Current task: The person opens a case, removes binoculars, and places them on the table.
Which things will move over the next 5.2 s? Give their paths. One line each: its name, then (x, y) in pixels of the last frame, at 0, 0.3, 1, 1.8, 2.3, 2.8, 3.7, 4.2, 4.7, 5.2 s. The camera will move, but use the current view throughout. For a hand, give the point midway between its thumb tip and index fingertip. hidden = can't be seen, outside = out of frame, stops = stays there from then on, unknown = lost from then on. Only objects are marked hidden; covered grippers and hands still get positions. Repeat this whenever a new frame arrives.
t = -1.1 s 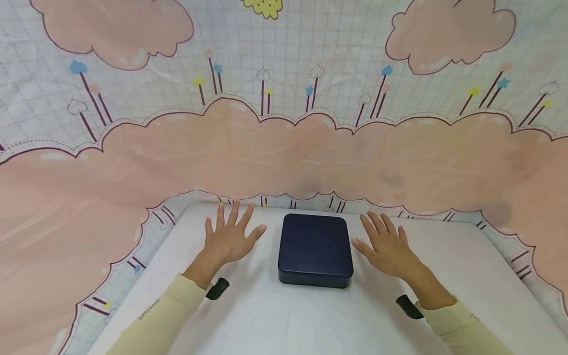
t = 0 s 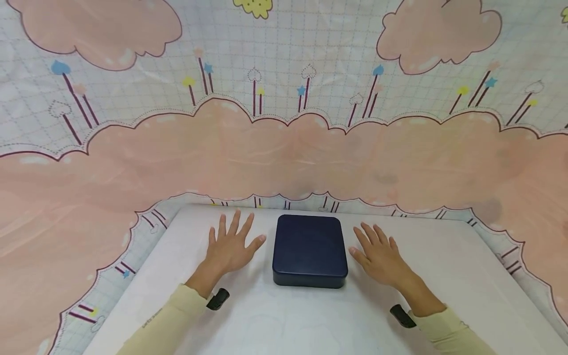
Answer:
right hand: (346, 238) (345, 239) (342, 243) (337, 246) stops

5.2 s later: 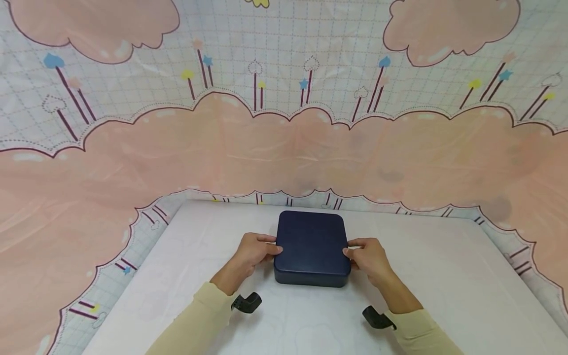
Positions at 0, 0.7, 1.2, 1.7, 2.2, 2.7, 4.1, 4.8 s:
dark blue square case lid: (311, 243) (310, 239) (301, 236) (294, 235) (281, 240) (268, 243) (243, 241) (230, 246)
left hand: (274, 246) (270, 241) (262, 239) (253, 239) (239, 246) (226, 248) (202, 246) (186, 251)
right hand: (339, 248) (338, 243) (331, 241) (325, 238) (313, 242) (300, 245) (277, 241) (264, 245)

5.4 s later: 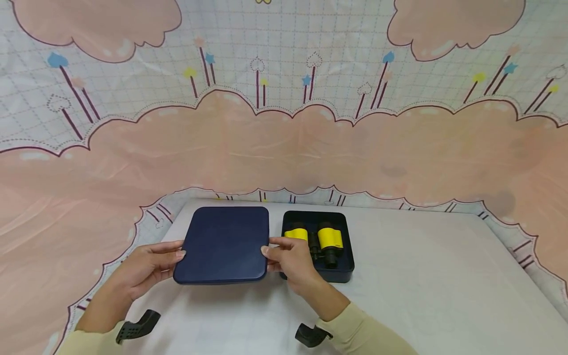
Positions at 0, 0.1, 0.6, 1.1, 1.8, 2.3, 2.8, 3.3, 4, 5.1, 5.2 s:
dark blue square case lid: (224, 244) (223, 244) (218, 248) (212, 252) (211, 256) (211, 259) (210, 263) (209, 267) (210, 271) (208, 275) (208, 275)
left hand: (180, 250) (179, 250) (172, 254) (167, 258) (167, 262) (170, 265) (170, 268) (171, 273) (172, 274) (198, 258) (204, 256)
right hand: (258, 244) (257, 245) (250, 248) (243, 253) (240, 259) (240, 262) (238, 267) (238, 272) (238, 277) (246, 264) (250, 261)

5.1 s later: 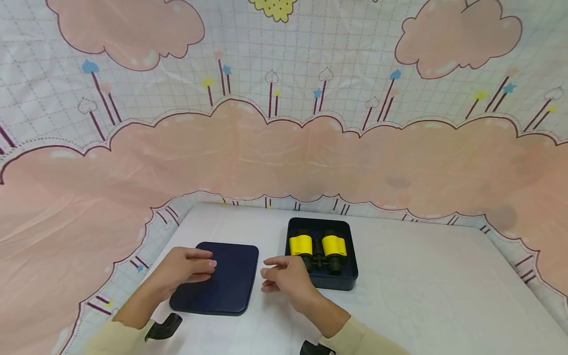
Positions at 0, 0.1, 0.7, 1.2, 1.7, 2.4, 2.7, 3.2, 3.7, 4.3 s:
left hand: (207, 260) (213, 258) (246, 248) (261, 241) (273, 247) (280, 250) (282, 251) stops
right hand: (255, 267) (259, 264) (283, 249) (297, 243) (304, 239) (304, 244) (304, 249) (308, 251) stops

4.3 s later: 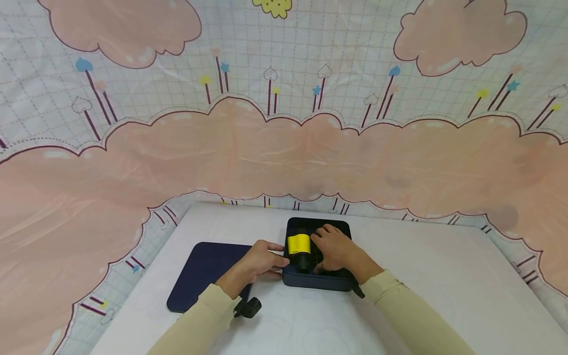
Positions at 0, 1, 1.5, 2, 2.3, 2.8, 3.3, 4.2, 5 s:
yellow and black binoculars: (317, 248) (318, 248) (321, 245) (323, 242) (323, 240) (327, 236) (334, 235) (348, 237) (362, 236)
right hand: (306, 254) (307, 253) (310, 250) (312, 246) (312, 243) (315, 241) (322, 239) (336, 240) (350, 239)

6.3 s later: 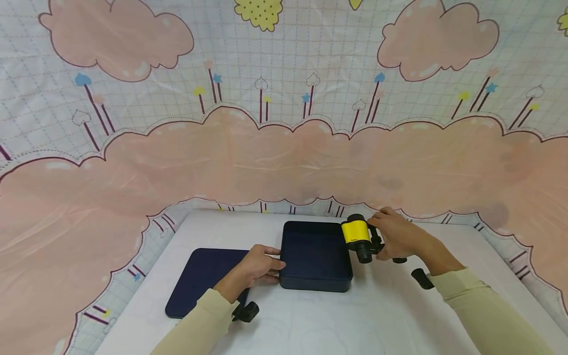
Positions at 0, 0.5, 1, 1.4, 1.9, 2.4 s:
yellow and black binoculars: (375, 238) (384, 239) (388, 242) (392, 244) (395, 248) (396, 253)
right hand: (364, 241) (372, 243) (376, 246) (378, 248) (382, 252) (384, 257)

